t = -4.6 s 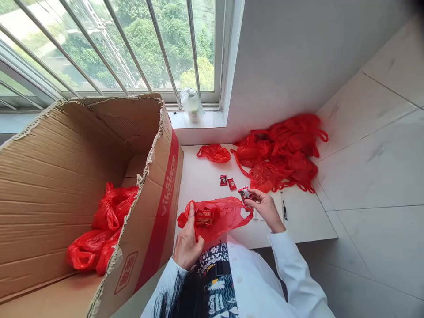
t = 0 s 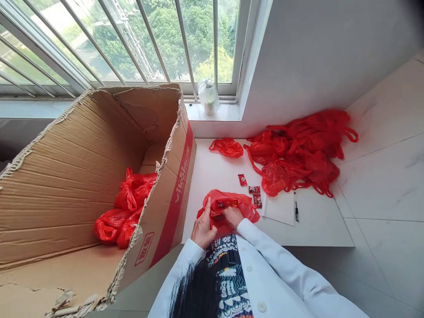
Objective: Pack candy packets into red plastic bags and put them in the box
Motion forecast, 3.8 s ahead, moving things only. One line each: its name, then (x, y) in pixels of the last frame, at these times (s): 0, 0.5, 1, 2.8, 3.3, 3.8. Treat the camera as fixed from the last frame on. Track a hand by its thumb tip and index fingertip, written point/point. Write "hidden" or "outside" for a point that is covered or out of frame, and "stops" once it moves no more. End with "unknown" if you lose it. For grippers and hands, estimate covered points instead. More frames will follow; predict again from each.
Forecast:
red plastic bag: (227, 208) (226, 210) (227, 211) (228, 210) (223, 216) (222, 223)
left hand: (211, 227)/(208, 198) (211, 229)/(210, 200) (213, 230)/(213, 201) (227, 221)/(225, 205) (223, 208)/(221, 214) (216, 219)/(224, 213)

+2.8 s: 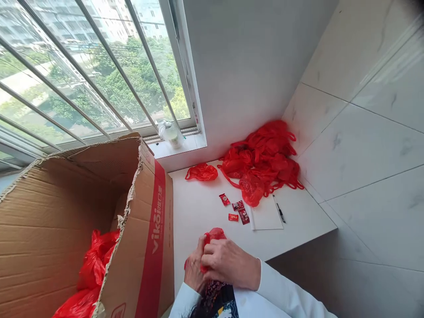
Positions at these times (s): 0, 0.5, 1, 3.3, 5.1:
red plastic bag: (212, 243) (209, 252) (211, 260) hidden hidden
left hand: (214, 255)/(210, 238) (206, 242)/(208, 250) (204, 258)/(210, 247) unknown
right hand: (202, 267)/(205, 262) (212, 242)/(209, 245) (206, 245)/(196, 249) unknown

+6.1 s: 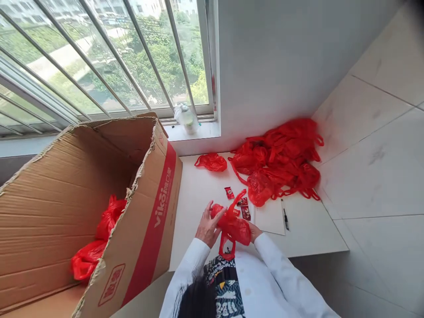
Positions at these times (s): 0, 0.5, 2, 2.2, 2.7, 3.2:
red plastic bag: (232, 226) (208, 227) (208, 228) (207, 226) (204, 224) (202, 226)
left hand: (218, 226)/(225, 208) (199, 228)/(205, 227) unknown
right hand: (231, 216)/(227, 222) (213, 223)/(211, 220) (229, 223)/(227, 221) (220, 229)/(216, 215) (223, 213)/(222, 212) (220, 219)/(219, 223)

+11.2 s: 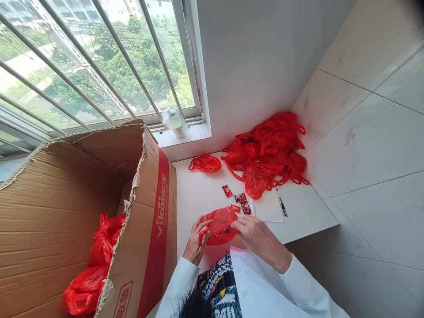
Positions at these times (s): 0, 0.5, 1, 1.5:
red plastic bag: (219, 226) (220, 222) (218, 230) (222, 238)
left hand: (208, 230)/(214, 234) (214, 230)/(218, 233) (218, 227)/(222, 225) (213, 232)/(218, 231)
right hand: (240, 230)/(233, 233) (204, 248)/(203, 245) (223, 234)/(222, 236) (217, 228)/(206, 232)

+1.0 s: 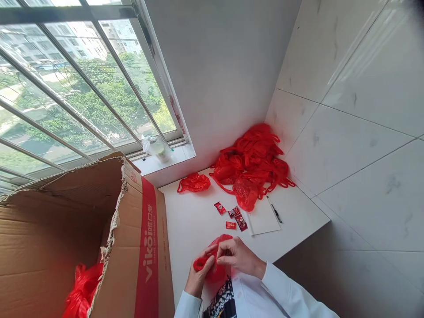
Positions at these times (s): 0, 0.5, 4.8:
red plastic bag: (215, 259) (221, 267) hidden
right hand: (220, 263)/(219, 266) (214, 256)/(202, 264) (259, 185)/(261, 180)

